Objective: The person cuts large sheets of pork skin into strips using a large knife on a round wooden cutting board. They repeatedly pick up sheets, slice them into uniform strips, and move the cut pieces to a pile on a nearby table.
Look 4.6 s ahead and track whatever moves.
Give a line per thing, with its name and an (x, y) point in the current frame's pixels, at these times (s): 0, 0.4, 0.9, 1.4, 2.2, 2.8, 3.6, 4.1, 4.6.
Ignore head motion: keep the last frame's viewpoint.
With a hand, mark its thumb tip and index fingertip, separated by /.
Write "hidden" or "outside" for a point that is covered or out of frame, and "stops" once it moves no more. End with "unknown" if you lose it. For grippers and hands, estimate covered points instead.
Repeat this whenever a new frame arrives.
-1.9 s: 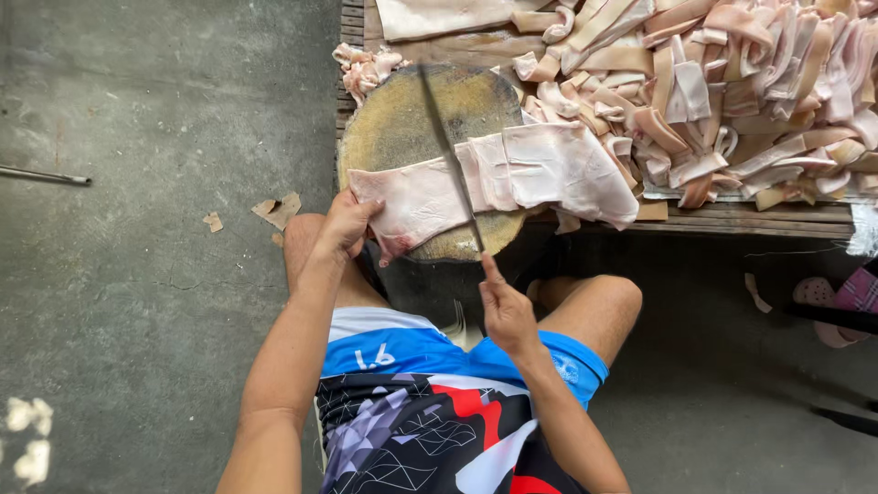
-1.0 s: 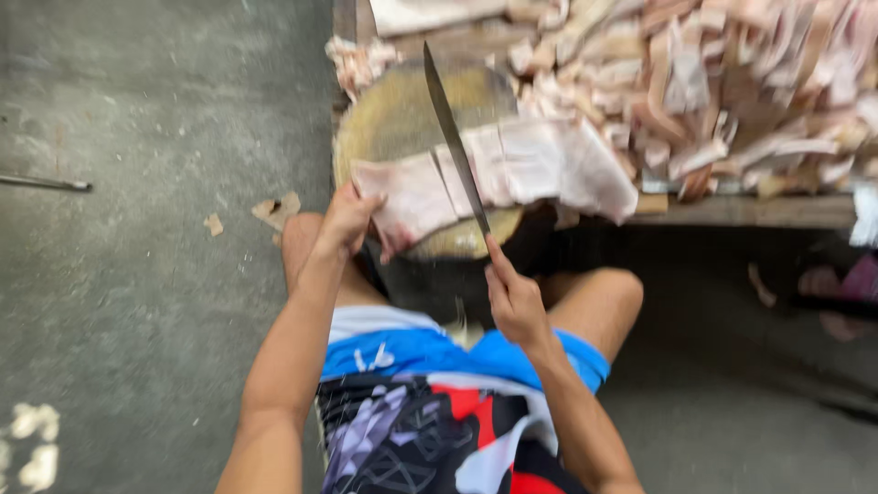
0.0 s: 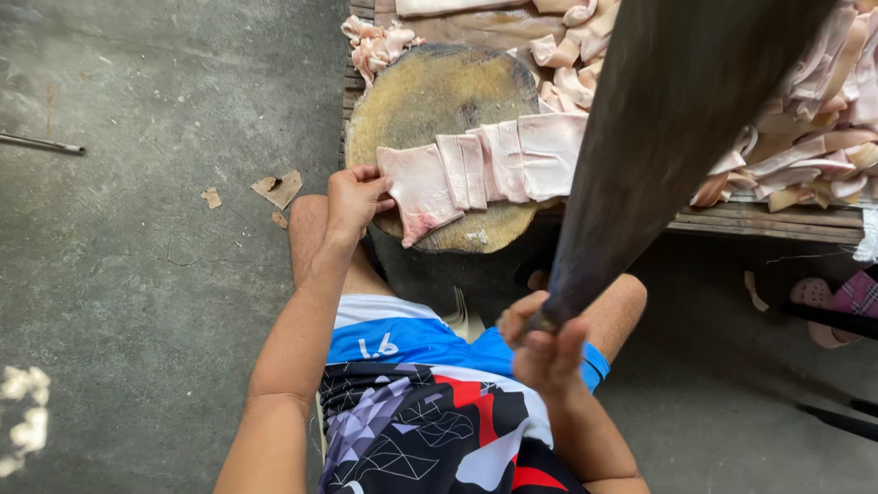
large machete knife: (652, 151) (434, 169) (411, 170) (408, 153) (543, 179) (543, 171) (528, 200) (485, 166) (544, 308)
bunch of pork skin strips: (480, 167) (480, 167) (480, 167) (480, 167) (511, 171) (507, 170) (620, 76) hidden hidden
rectangular pork skin sheet: (554, 155) (554, 155) (554, 155) (554, 155) (554, 155) (554, 155) (554, 155) (584, 187) (570, 134)
left hand: (388, 178)/(389, 172) (388, 176)/(388, 174) (363, 185)/(365, 188) (427, 193)/(426, 202) (419, 227)/(511, 184) (432, 218)/(506, 168) (580, 107)/(579, 97) (584, 146)/(578, 140) (539, 167)/(532, 154)
right hand: (517, 325)/(533, 292) (468, 266)/(472, 231) (450, 282)/(451, 251) (454, 257)/(457, 221) (592, 253)/(524, 231) (593, 244)/(528, 230) (525, 254)/(520, 266) (515, 252)/(513, 267) (544, 249)/(532, 262)

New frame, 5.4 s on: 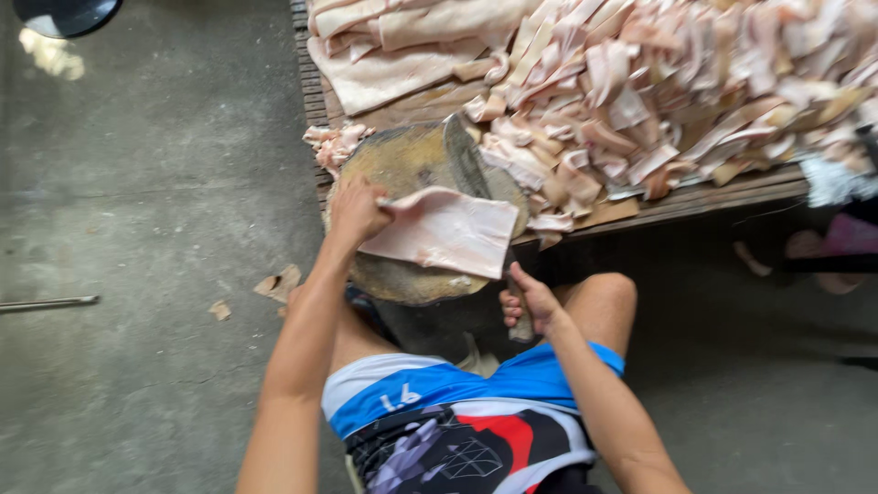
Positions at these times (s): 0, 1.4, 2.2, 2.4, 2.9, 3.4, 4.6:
large machete knife: (476, 185) (465, 172) (431, 209) (508, 157) (455, 190) (432, 210) (427, 207)
rectangular pork skin sheet: (442, 231) (386, 258) (387, 260) (382, 250) (375, 253) (390, 260) (395, 258)
left hand: (388, 216)/(384, 205) (308, 260)/(313, 252) (331, 256)/(331, 240) (320, 255)/(324, 244) (327, 253)/(327, 241) (338, 252)/(339, 240) (348, 247)/(349, 236)
right hand: (519, 266)/(509, 290) (503, 318)/(500, 296) (466, 305)/(467, 271) (512, 319)/(527, 283) (483, 288)/(487, 258) (468, 307)/(469, 273) (463, 311)/(465, 276)

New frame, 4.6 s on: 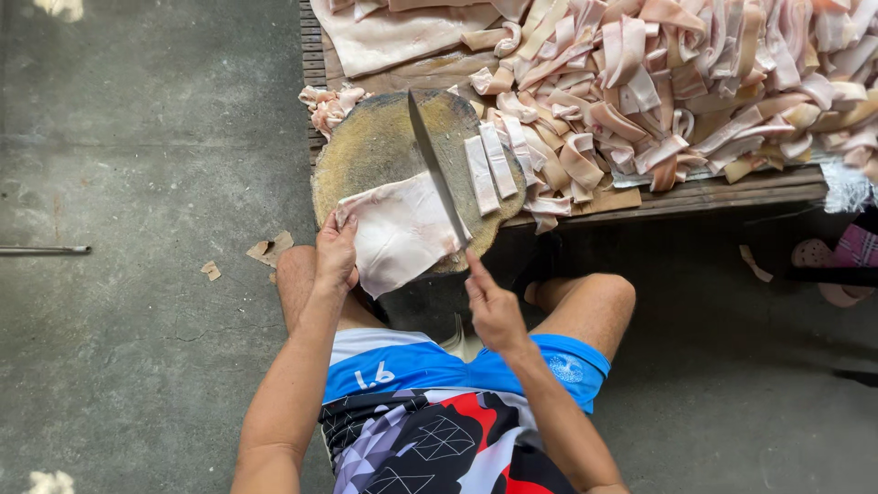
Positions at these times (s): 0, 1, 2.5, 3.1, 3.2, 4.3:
large machete knife: (439, 178) (447, 167) (504, 133) (465, 160) (466, 163) (458, 185)
rectangular pork skin sheet: (402, 229) (411, 230) (412, 211) (370, 199) (392, 211) (403, 205)
left hand: (354, 214)/(356, 204) (375, 210)/(375, 202) (379, 179)/(377, 176) (340, 199)/(332, 202) (364, 227)/(351, 223) (378, 232)/(369, 218)
right hand: (469, 287)/(472, 251) (476, 287)/(481, 255) (516, 295)/(536, 256) (492, 268)/(497, 236) (490, 271)/(495, 239) (484, 283)/(490, 249)

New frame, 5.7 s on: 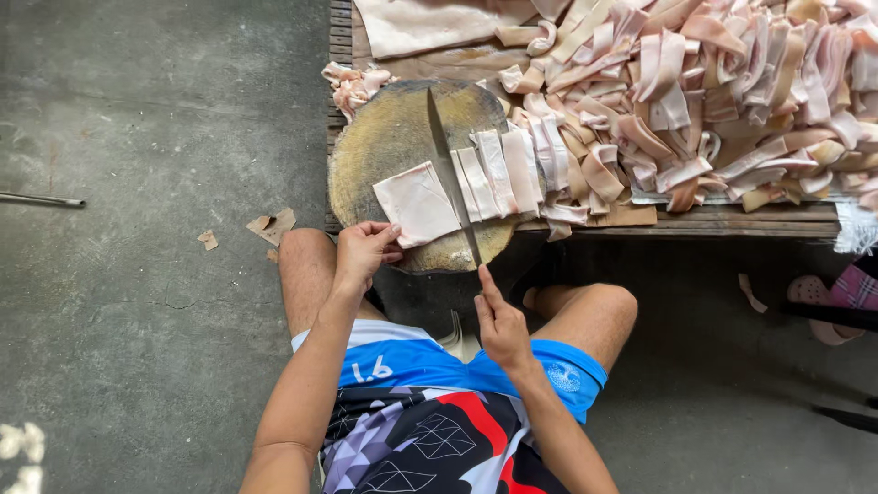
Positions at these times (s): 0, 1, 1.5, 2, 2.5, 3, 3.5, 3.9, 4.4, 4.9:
large machete knife: (451, 182) (429, 159) (415, 194) (567, 172) (591, 194) (560, 198) (544, 205) (731, 172) (665, 174) (660, 166)
bunch of pork skin strips: (487, 178) (487, 178) (487, 178) (553, 131) (599, 123) (561, 93) (506, 152) outside hidden hidden
left hand: (396, 223)/(397, 227) (394, 216)/(395, 220) (371, 217)/(377, 220) (465, 179)/(469, 173) (439, 219)/(536, 217) (478, 203)/(489, 191) (455, 240)/(453, 224) (658, 148)/(643, 137) (584, 75)/(583, 27) outside
right hand: (478, 296)/(484, 263) (476, 292)/(480, 252) (451, 299)/(451, 263) (546, 294)/(568, 262) (567, 287)/(585, 263) (548, 286)/(564, 261) (542, 288)/(557, 266) (680, 271)/(708, 252) (653, 248)/(670, 235) (645, 238)/(662, 224)

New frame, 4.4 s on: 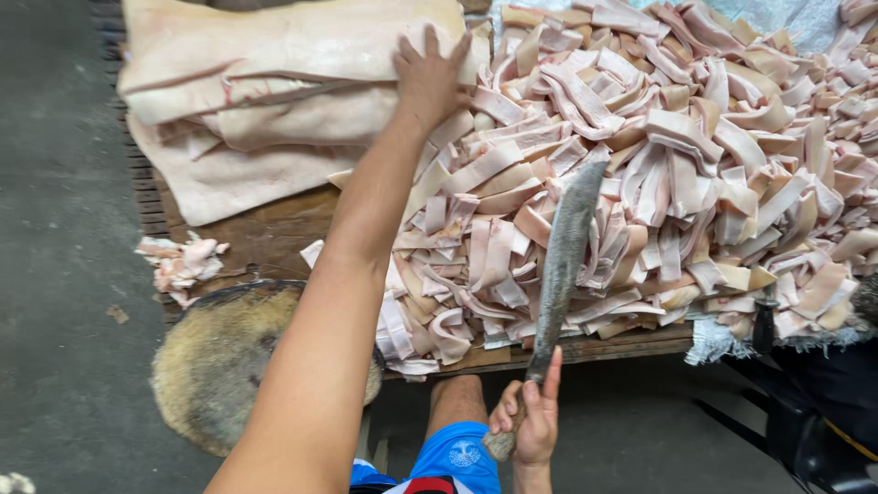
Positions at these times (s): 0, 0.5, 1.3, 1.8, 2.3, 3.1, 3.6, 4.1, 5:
large machete knife: (562, 268) (557, 261) (517, 300) (467, 287) (474, 288) (473, 352) (385, 328) (582, 371) outside
long pork skin sheet with red marks: (302, 44) (240, 38) (286, 205) (373, 203) (365, 197) (284, 318) (255, 367) (352, 460) (299, 304)
left hand: (473, 108)/(464, 32) outside (177, 265)/(146, 240) (294, 233)/(238, 218) (287, 213)/(288, 198) (214, 450)/(200, 406) (205, 409)/(203, 360) outside/(152, 457) (169, 386)/(171, 361)
right hand: (533, 386)/(560, 350) (525, 378)/(552, 342) (479, 443)/(508, 396) (448, 416)/(470, 375) (452, 411)/(475, 371) (465, 466)/(489, 426) (418, 430)/(431, 388) (531, 477)/(559, 443) outside

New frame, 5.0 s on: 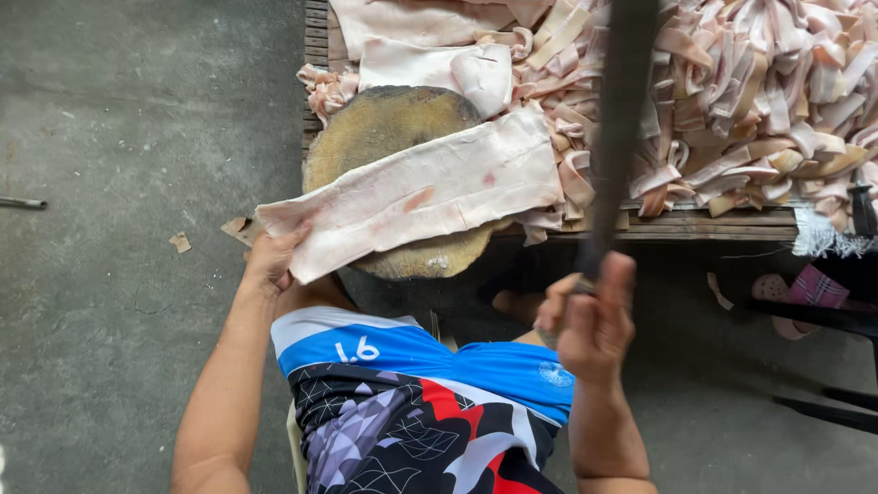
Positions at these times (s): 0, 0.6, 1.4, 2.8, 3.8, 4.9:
large machete knife: (617, 137) (469, 224) (725, 199) (558, 151) (498, 149) (425, 164)
long pork skin sheet with red marks: (418, 195) (410, 211) (395, 209) (387, 218) (386, 230) (390, 220)
left hand: (307, 227)/(309, 217) (304, 227)/(304, 211) (305, 235)/(306, 223) (325, 243)/(321, 227) (341, 241)/(342, 241) (355, 227)/(354, 218)
right hand: (577, 313)/(582, 273) (496, 318)/(501, 284) (543, 334)/(540, 311) (498, 316)/(494, 295) (505, 331)/(514, 297) (469, 300)/(474, 262)

